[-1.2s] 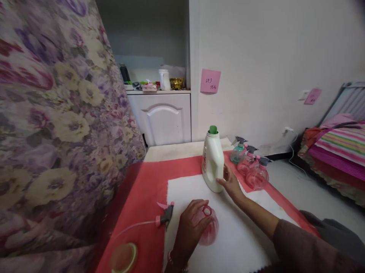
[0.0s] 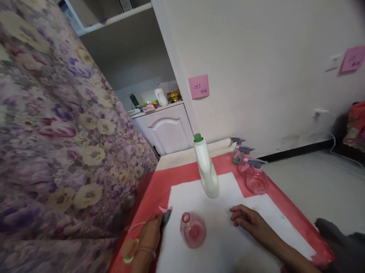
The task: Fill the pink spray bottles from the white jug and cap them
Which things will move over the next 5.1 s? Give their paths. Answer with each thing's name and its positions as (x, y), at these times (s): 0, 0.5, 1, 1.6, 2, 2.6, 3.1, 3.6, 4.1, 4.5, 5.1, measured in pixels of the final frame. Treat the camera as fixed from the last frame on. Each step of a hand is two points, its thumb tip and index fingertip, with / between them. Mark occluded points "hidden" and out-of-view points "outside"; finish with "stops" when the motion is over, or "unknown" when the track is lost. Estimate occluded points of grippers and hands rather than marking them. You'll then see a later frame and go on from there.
pink spray bottle: (193, 230) (193, 230) (193, 230) (193, 230) (193, 230) (193, 230) (196, 231) (218, 232) (235, 234) (235, 239) (235, 241)
grey and pink spray head with tube: (166, 218) (149, 193) (136, 209) (180, 206) (180, 207) (180, 208) (180, 209) (202, 206) (220, 207) (221, 208) (223, 209)
left hand: (160, 221)/(166, 216) (153, 206)/(152, 199) (154, 219)/(148, 212) (188, 216)/(185, 209) (191, 218)/(186, 211) (190, 219)/(186, 211) (190, 219)/(185, 212) (211, 221)/(206, 210) (227, 223)/(223, 210) (227, 224)/(223, 209) (222, 220)/(224, 208)
right hand: (236, 220)/(231, 213) (241, 220)/(237, 214) (243, 220)/(238, 214) (242, 223)/(236, 216) (241, 226)/(235, 218) (230, 232)/(224, 221) (190, 251)/(194, 209) (216, 254)/(210, 211) (233, 253)/(224, 210) (241, 227)/(230, 214) (233, 235)/(226, 230)

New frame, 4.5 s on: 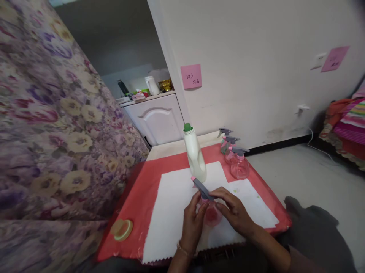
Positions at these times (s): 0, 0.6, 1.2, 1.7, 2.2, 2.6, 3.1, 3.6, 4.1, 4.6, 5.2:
left hand: (207, 203)/(205, 191) (202, 199)/(206, 190) (207, 191)/(208, 197) (206, 190)/(209, 196) (207, 193)/(210, 192) (206, 192)/(207, 195) stops
right hand: (217, 204)/(209, 193) (210, 210)/(204, 206) (216, 200)/(211, 197) (207, 203)/(206, 193) (208, 203)/(205, 194) stops

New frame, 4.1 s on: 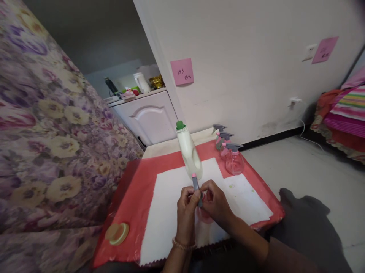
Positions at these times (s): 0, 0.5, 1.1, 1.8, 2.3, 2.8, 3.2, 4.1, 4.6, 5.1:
pink spray bottle: (205, 210) (207, 209) (207, 209) (207, 210) (208, 210) (208, 209) (207, 207) (216, 199) (217, 199) (218, 196)
grey and pink spray head with tube: (196, 186) (197, 185) (197, 185) (197, 185) (198, 185) (198, 187) (197, 188) (207, 182) (207, 182) (210, 179)
left hand: (199, 191)/(199, 194) (199, 191)/(199, 194) (199, 190)/(199, 193) (199, 191)/(201, 194) (200, 191)/(201, 194) (194, 191)/(200, 190) (196, 196)/(200, 192) (208, 207)/(208, 202) (208, 209)/(207, 204) (211, 215)/(210, 209)
right hand: (198, 198)/(202, 193) (199, 199)/(200, 192) (200, 200)/(199, 194) (200, 200)/(199, 192) (199, 198)/(199, 195) (204, 204)/(203, 191) (207, 214)/(208, 192) (226, 197)/(218, 183) (216, 209)/(216, 182) (217, 201)/(220, 180)

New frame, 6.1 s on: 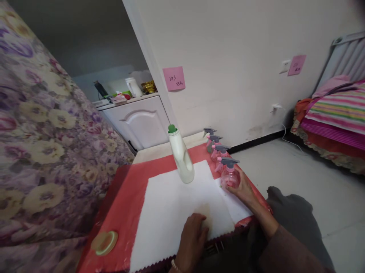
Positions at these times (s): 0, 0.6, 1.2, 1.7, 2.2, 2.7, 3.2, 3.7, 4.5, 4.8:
left hand: (205, 228)/(207, 220) (184, 222)/(184, 216) (160, 231)/(157, 220) (161, 232)/(159, 221) (162, 235)/(159, 222) (155, 240)/(152, 229) (148, 245)/(148, 233) (134, 256)/(135, 255) (139, 248)/(136, 248) (143, 234)/(146, 226)
right hand: (227, 184)/(233, 168) (227, 183)/(234, 167) (229, 185)/(235, 166) (235, 190)/(241, 171) (233, 197)/(233, 197) (212, 229)/(212, 229) (200, 269)/outside (201, 266)/(199, 272) stops

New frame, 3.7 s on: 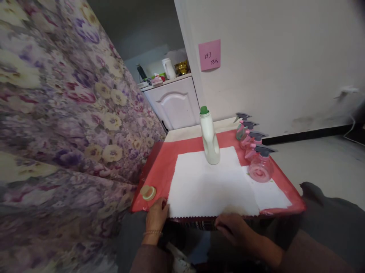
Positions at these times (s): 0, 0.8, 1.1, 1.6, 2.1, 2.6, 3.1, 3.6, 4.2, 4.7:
white cloth with zigzag edge: (210, 183) (211, 182) (211, 182) (211, 182) (210, 182) (211, 181) (216, 181) stops
left hand: (167, 205)/(167, 204) (171, 201)/(169, 200) (174, 192)/(176, 187) (178, 198)/(182, 194) (178, 197)/(182, 194) (179, 195)/(183, 195) (200, 192)/(204, 191) (202, 196)/(205, 187) (204, 200)/(204, 190) (205, 193)/(199, 183)

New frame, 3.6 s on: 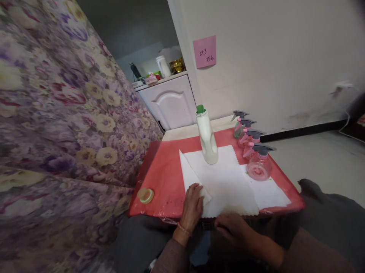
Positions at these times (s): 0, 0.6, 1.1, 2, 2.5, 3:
left hand: (201, 198)/(203, 188) (203, 201)/(203, 191) (203, 194)/(198, 184) (201, 184)/(193, 175) (202, 186)/(194, 177) (204, 189)/(195, 179)

